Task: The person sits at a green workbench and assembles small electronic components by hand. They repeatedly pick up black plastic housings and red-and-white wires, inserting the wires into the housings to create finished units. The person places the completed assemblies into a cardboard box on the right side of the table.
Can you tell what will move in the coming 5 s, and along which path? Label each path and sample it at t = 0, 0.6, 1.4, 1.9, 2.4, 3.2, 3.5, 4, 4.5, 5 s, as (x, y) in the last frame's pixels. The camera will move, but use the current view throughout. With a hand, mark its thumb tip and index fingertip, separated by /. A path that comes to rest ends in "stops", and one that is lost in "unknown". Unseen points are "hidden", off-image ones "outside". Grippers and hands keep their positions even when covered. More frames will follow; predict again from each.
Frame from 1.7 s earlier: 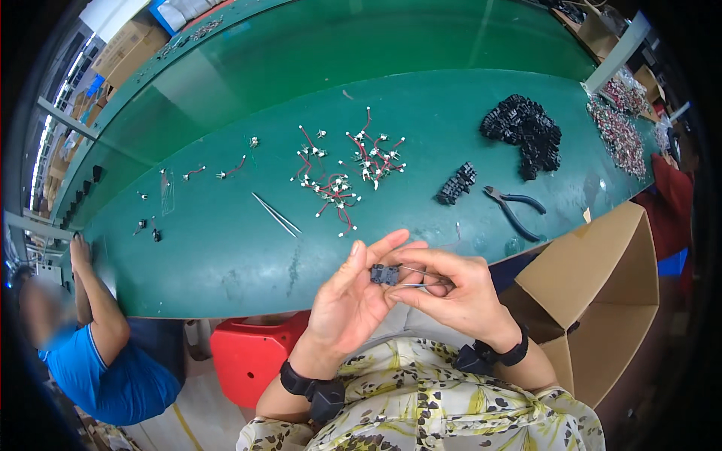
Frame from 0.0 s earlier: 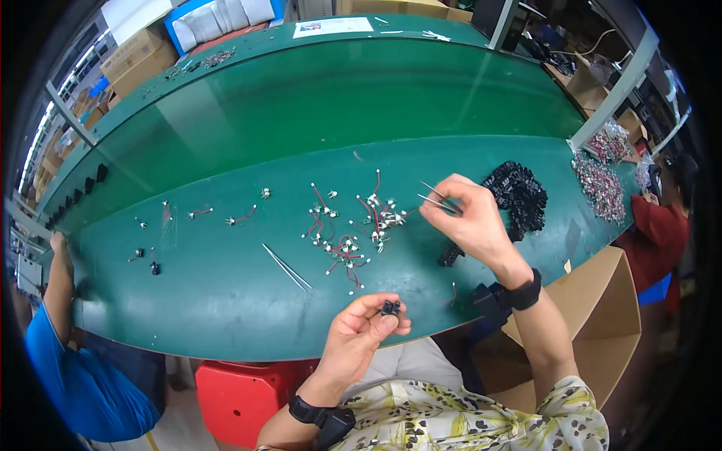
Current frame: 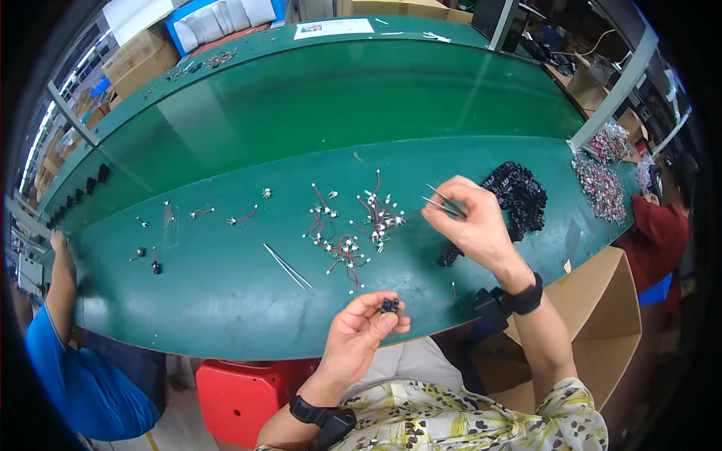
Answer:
metal tweezers: (447, 202) (465, 312) (445, 319) (458, 341) (440, 362) (435, 359) (437, 352) (441, 346) (438, 353) (429, 351)
black plastic housing: (389, 306) (386, 322) (397, 326) (405, 324) (412, 333) (416, 331) (411, 329) (413, 326) (418, 324) (408, 323)
red wire with small board and white plug: hidden (418, 330) (418, 338) (434, 339) (424, 337) (423, 341) (420, 339) (423, 339) (431, 345) (425, 344)
left hand: (389, 317)/(393, 295) (392, 336)/(385, 307) (403, 341)/(394, 312) (406, 338)/(406, 314) (405, 340)/(417, 322) (410, 342)/(420, 323) (407, 338)/(413, 320) (408, 332)/(417, 316) (413, 330)/(423, 315) (402, 328)/(415, 313)
right hand: (429, 213)/(436, 208) (437, 330)/(439, 323) (430, 332)/(423, 335) (433, 345)/(434, 335) (438, 347)/(434, 336) (438, 346)/(435, 335) (439, 339)/(431, 332) (438, 336)/(432, 327) (443, 338)/(435, 330) (432, 335)/(424, 325)

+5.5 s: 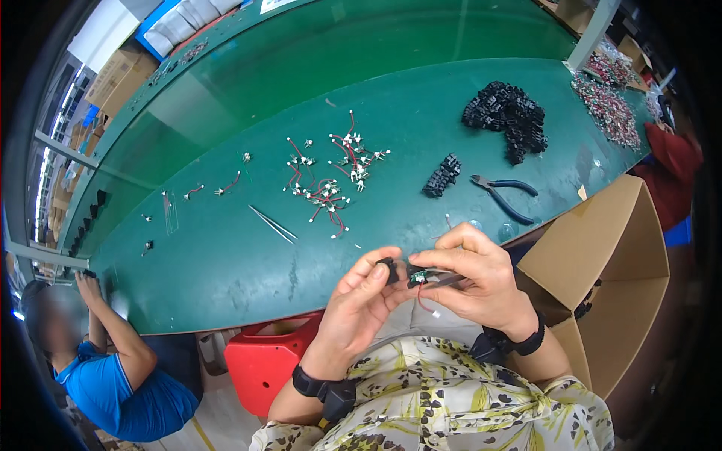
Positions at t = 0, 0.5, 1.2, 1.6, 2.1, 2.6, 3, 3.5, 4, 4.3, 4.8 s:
metal tweezers: (441, 278) (438, 295) (411, 286) (412, 286) (415, 281) (416, 286) (419, 260) (431, 274) (431, 279) (428, 273) (431, 232)
black plastic housing: (417, 275) (401, 295) (390, 275) (394, 270) (388, 265) (399, 268) (393, 248) (171, 254) (150, 233) (150, 233) hidden
red wire with small board and white plug: (421, 297) (379, 319) (384, 294) (388, 286) (400, 277) (393, 258) (389, 245) (175, 264) (145, 242) hidden hidden
black plastic housing: hidden hidden hidden hidden hidden hidden hidden hidden (384, 274) (393, 272) (407, 247)
left hand: (380, 268)/(400, 252) (392, 290)/(409, 281) (399, 295)/(400, 268) (402, 293)/(401, 272) (398, 286)/(396, 267) (406, 294)/(402, 276) (403, 273)/(395, 244) (203, 268)/(164, 258) (362, 260)/(394, 238) (379, 260)/(403, 236) (403, 281)/(385, 227)
right hand: (420, 293)/(414, 257) (418, 307)/(407, 277) (433, 292)/(424, 278) (433, 292)/(421, 274) (422, 287)/(415, 272) (422, 293)/(418, 277) (419, 269)/(415, 256) (419, 285)/(417, 266) (409, 292)/(403, 257) (410, 283)/(402, 254) (420, 242)/(413, 242)

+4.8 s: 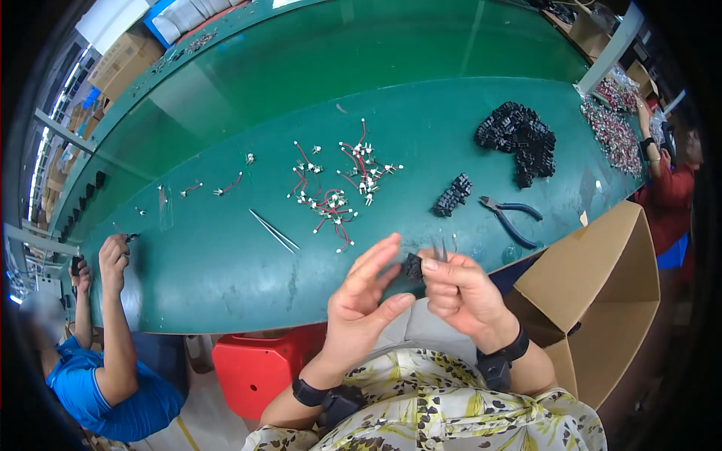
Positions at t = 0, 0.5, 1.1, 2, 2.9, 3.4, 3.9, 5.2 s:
metal tweezers: (440, 253) (456, 193) (393, 154) (445, 189) (483, 291) (443, 314) (434, 303) (427, 303)
black plastic housing: (414, 266) (372, 265) (382, 271) (382, 246) (406, 266) (413, 273) (414, 274) (409, 299)
red wire with small board and white plug: hidden hidden (378, 168) (427, 204) (471, 287) (449, 297) (440, 297) (418, 326)
left hand: (409, 300)/(394, 245) (362, 268)/(375, 241) (376, 276)/(390, 255) (384, 258)/(379, 228) (404, 283)/(411, 246) (402, 288)/(416, 253) (412, 294)/(419, 257) (410, 314)/(414, 287)
right hand: (428, 262)/(421, 261) (435, 204)/(439, 201) (393, 166)/(403, 160) (429, 212)/(421, 208) (452, 283)/(444, 270) (447, 292)/(434, 276) (436, 291)/(427, 275) (446, 313)/(443, 297)

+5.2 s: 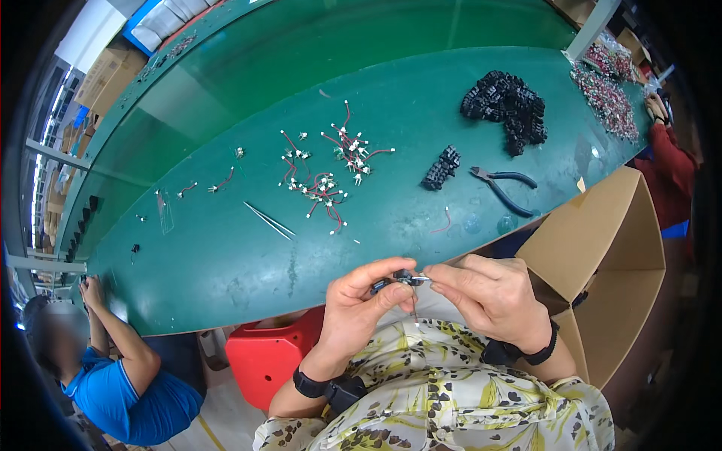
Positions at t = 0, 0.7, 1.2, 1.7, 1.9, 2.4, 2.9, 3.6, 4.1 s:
metal tweezers: (421, 278) (421, 264) (408, 273) (413, 260) (407, 269) (433, 267) (435, 228) (383, 153) (422, 177)
black plastic housing: (403, 276) (393, 264) (402, 273) (251, 249) (172, 241) (143, 229) stops
red wire with small board and white plug: (414, 302) (412, 283) (400, 278) (210, 260) (171, 252) (138, 234) stops
black plastic housing: hidden hidden hidden hidden hidden (390, 265) (406, 250) (379, 235) (371, 228)
red wire with small board and white plug: (380, 151) (380, 151) (380, 151) (380, 151) (380, 151) (380, 151) (380, 151) (371, 150) (394, 181)
left hand: (406, 291)/(408, 263) (399, 272)/(396, 252) (403, 287)/(397, 264) (250, 256)/(236, 241) (200, 255)/(195, 239) (348, 248)/(387, 222) (406, 270)/(400, 225) (377, 249)/(379, 216) (378, 242)/(368, 215)
right hand: (441, 288)/(437, 271) (431, 272)/(428, 257) (422, 276)/(417, 265) (414, 269)/(414, 257) (406, 278)/(406, 267) (403, 279)/(394, 244) (420, 234)/(422, 255) (387, 162)/(388, 155) (414, 184)/(420, 188)

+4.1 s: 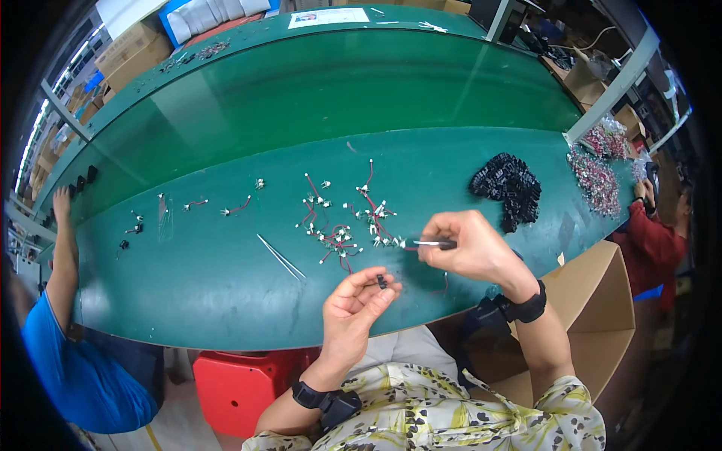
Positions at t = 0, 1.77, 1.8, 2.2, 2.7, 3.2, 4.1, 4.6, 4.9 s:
metal tweezers: (434, 244) (459, 345) (459, 344) (479, 306) (458, 315) (433, 326) (442, 323) (425, 307) (430, 313)
black plastic housing: (381, 281) (441, 326) (440, 326) (437, 308) (436, 326) (432, 319) (430, 318) (418, 304) (420, 310)
red wire with small board and white plug: (410, 244) (451, 335) (450, 335) (444, 332) (437, 341) (433, 342) (421, 340) (413, 308) (416, 313)
left hand: (386, 294)/(380, 269) (422, 340)/(432, 313) (421, 341)/(431, 315) (423, 321)/(431, 292) (423, 335)/(429, 305) (423, 332)/(429, 310) (416, 329)/(419, 310) (410, 316)/(412, 296) (413, 325)/(412, 299)
right hand: (427, 249)/(430, 252) (454, 334)/(450, 324) (453, 334)/(449, 324) (458, 316)/(460, 300) (444, 329)/(445, 312) (450, 333)/(448, 322) (440, 330)/(438, 318) (428, 313)/(427, 303) (432, 320)/(429, 308)

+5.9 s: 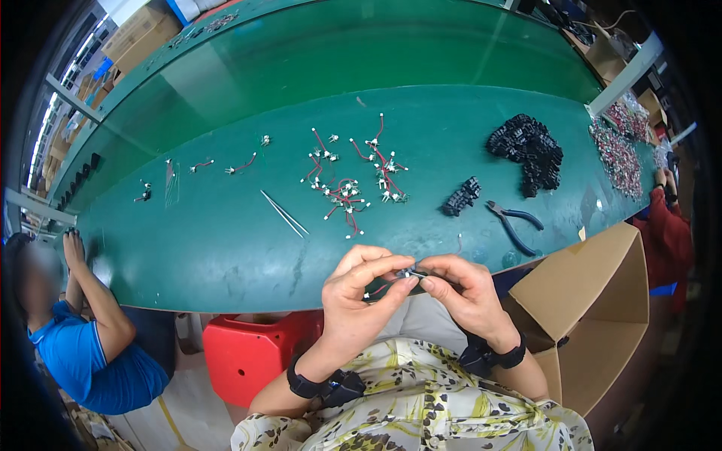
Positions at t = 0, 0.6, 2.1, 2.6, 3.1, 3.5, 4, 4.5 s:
metal tweezers: (426, 275) (498, 207) (483, 286) (448, 310) (459, 285) (481, 258) (410, 183) (423, 176)
black plastic housing: (405, 273) (185, 229) (156, 224) stops
red wire with small board and white plug: (381, 288) (171, 234) (160, 235) stops
black plastic housing: hidden hidden (434, 276) (426, 304) (420, 291) (398, 277) (392, 259) (397, 253)
left hand: (408, 285)/(408, 260) (180, 234)/(157, 225) (421, 275)/(434, 243) (411, 301)/(430, 280) (411, 308)/(416, 272) (390, 288)/(402, 258) (386, 269)/(400, 244) (392, 263)/(403, 239)
right hand: (423, 284)/(420, 267) (490, 219)/(490, 193) (448, 307)/(450, 253) (430, 322)/(429, 295) (436, 300)/(433, 280) (455, 265)/(456, 247) (413, 196)/(414, 185) (414, 195)/(416, 196)

